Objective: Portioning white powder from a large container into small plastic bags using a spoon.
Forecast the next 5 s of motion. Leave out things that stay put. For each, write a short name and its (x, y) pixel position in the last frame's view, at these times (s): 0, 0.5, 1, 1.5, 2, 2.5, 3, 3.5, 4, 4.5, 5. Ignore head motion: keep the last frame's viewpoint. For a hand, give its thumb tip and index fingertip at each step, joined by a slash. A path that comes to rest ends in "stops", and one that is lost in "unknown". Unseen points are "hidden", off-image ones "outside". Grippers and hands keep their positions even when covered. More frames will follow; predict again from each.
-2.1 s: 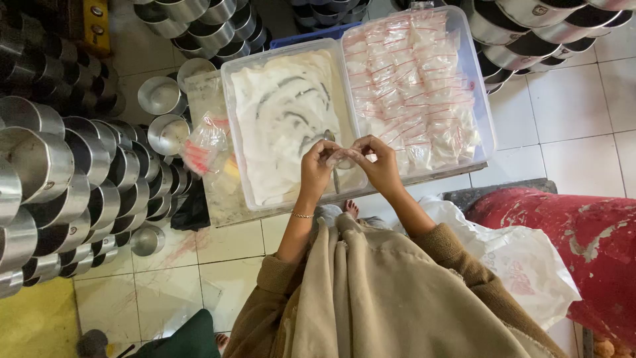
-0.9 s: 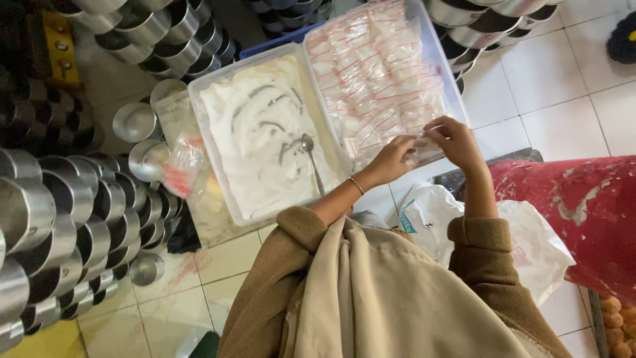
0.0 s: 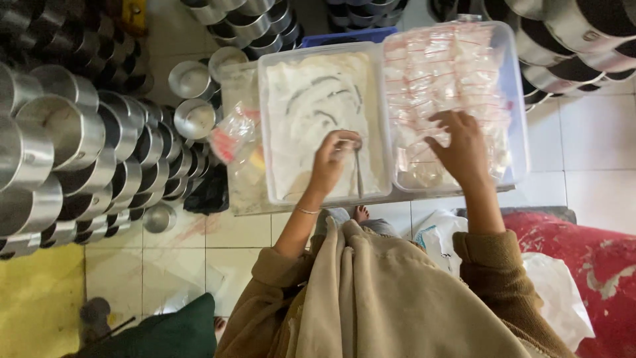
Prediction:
small clear zip bag: hidden hidden hidden (238, 173) (240, 163) (291, 157) (309, 165) (314, 168) (314, 169) (312, 172) (311, 174)
left hand: (351, 143)/(356, 138) (239, 162)/(236, 164) (246, 175)/(227, 163) (237, 175)/(234, 167) (233, 170)/(221, 161) (286, 158)/(283, 148) (314, 159)/(302, 156) (313, 163)/(319, 161) (314, 167)/(307, 163) (317, 167)/(315, 166) (314, 170)/(312, 165)
right hand: (429, 139)/(435, 119) (266, 165)/(269, 162) (245, 162)/(238, 153) (241, 160)/(243, 156) (235, 154)/(239, 149) (301, 155)/(298, 148) (318, 161)/(322, 160) (321, 169)/(324, 164) (320, 170)/(322, 161) stops

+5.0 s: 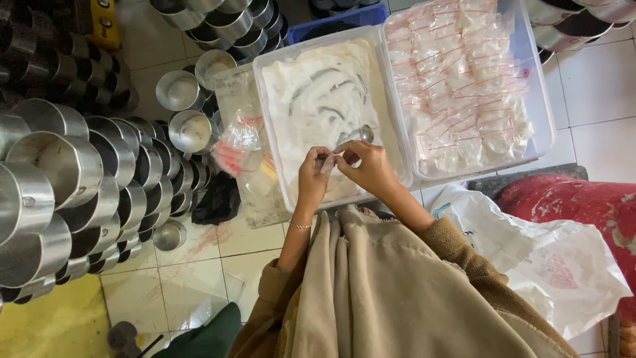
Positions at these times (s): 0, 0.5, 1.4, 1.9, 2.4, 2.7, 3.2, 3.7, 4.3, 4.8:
small clear zip bag: (331, 162) (331, 162) (335, 164) (333, 165) (334, 166) (335, 166) (335, 166) (338, 169) stops
left hand: (332, 157)/(330, 153) (335, 155)/(333, 152) (337, 159)/(335, 152) (334, 162)/(329, 155) (337, 160)/(336, 157) (336, 161)/(338, 160) (336, 161)/(332, 158) (341, 163)/(338, 160) stops
right hand: (339, 157)/(338, 150) (339, 156)/(341, 150) (343, 157)/(346, 152) (342, 162)/(344, 157) (341, 164)/(345, 156) (341, 164)/(344, 158) (341, 163)/(345, 160) (345, 164)/(348, 160) (347, 164)/(350, 161) (349, 167)/(353, 163)

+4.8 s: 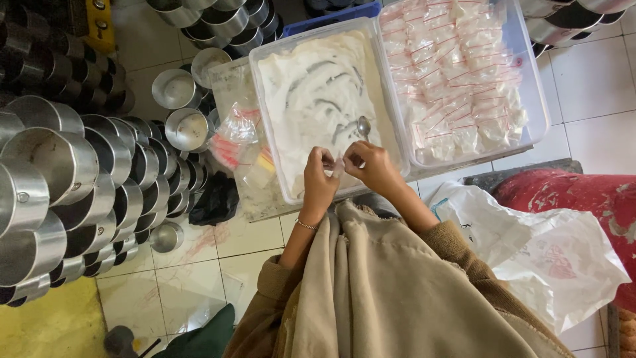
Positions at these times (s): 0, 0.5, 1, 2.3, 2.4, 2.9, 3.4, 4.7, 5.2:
metal spoon: (364, 131) (366, 136) (359, 134) (332, 149) (335, 147) (344, 143) (336, 138) (306, 149) (320, 157)
small clear zip bag: (337, 167) (327, 166) (290, 165) (288, 156) (289, 155) (289, 152) (295, 151) (302, 152) (306, 158)
left hand: (341, 159)/(329, 157) (332, 162)/(329, 158) (292, 163)/(290, 157) (282, 157)/(283, 142) (283, 159)/(285, 140) (290, 148)/(285, 147) (297, 151)/(291, 152) (301, 143)/(296, 146) (309, 150)/(306, 152)
right hand: (347, 160)/(350, 157) (361, 159)/(364, 157) (375, 150)/(383, 154) (350, 124)/(343, 139) (357, 121)/(348, 135) (367, 118)/(357, 133) (364, 111)/(353, 127) (313, 155)/(316, 149) (327, 183)/(326, 171)

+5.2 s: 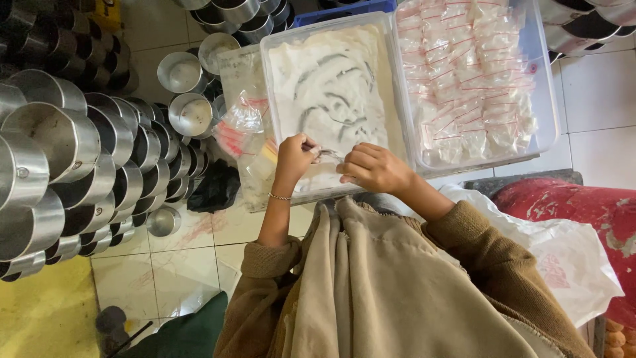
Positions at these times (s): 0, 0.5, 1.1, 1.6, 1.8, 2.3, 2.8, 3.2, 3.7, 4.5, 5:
metal spoon: (335, 156) (349, 129) (343, 161) (360, 144) (361, 141) (359, 128) (340, 126) (327, 141) (361, 143) (372, 167) (372, 167)
small clear zip bag: (316, 155) (325, 166) (293, 147) (304, 143) (306, 141) (311, 142) (313, 142) (315, 143) (307, 138) (352, 145) (375, 143)
left hand: (320, 147)/(317, 149) (326, 157)/(327, 155) (292, 142)/(285, 140) (305, 142)/(293, 139) (304, 141)/(295, 139) (312, 142)/(305, 141) (315, 139)/(309, 137) (315, 138)/(307, 137) (311, 133)/(304, 131) (348, 145)/(344, 137) (363, 136)/(363, 133)
right hand: (340, 183)/(340, 171) (368, 139)/(365, 145) (367, 137)/(359, 149) (393, 125)/(380, 136) (394, 120)/(381, 132) (397, 106)/(382, 119) (361, 110)/(356, 118) (333, 160)/(332, 149) (368, 171)/(354, 163) (363, 142)/(364, 138) (378, 134)/(381, 135)

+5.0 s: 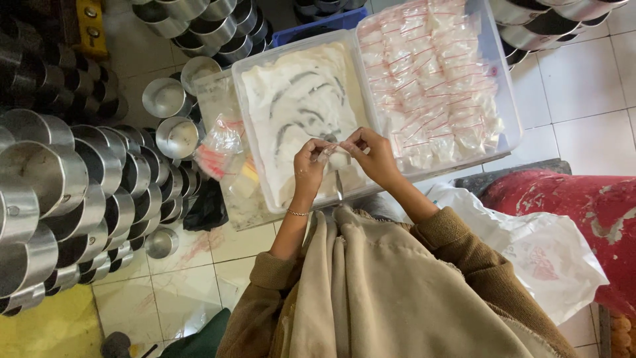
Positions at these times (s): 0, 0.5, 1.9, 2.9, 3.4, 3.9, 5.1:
small clear zip bag: (337, 156) (368, 142) outside outside outside hidden hidden
left hand: (332, 148)/(331, 145) (361, 134)/(360, 136) (374, 109)/(379, 104) (346, 124)/(351, 119) (272, 146)/(273, 140) (266, 173)/(247, 166) (249, 160)/(242, 155)
right hand: (344, 145)/(348, 146) (374, 135)/(378, 132) outside (469, 14)/outside (378, 60)/(372, 53) (282, 159)/(279, 160) (267, 149)/(267, 149)

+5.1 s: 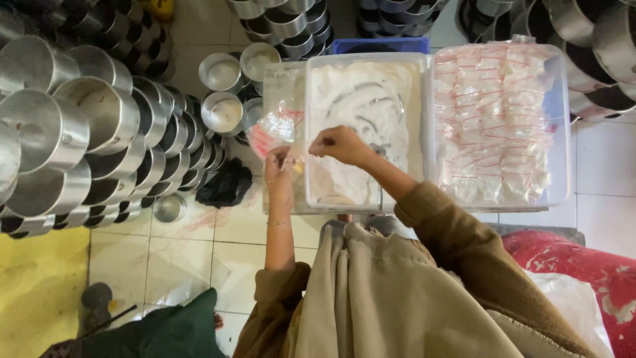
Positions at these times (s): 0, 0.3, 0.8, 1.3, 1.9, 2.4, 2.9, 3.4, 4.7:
small clear zip bag: (299, 158) (342, 161) (385, 146) (383, 162) (383, 168) stops
left hand: (290, 156)/(285, 149) (347, 155)/(337, 151) (370, 157)/(368, 148) (382, 164)/(379, 159) (380, 168)/(372, 160) (385, 167)/(378, 150) (388, 168)/(384, 161) stops
right hand: (314, 151)/(314, 150) (349, 157)/(358, 156) (382, 163)/(384, 156) (387, 168)/(391, 162) (395, 168)/(400, 162) (395, 169)/(397, 164) (393, 167)/(396, 162) (393, 169)/(399, 164) (394, 174)/(401, 167)

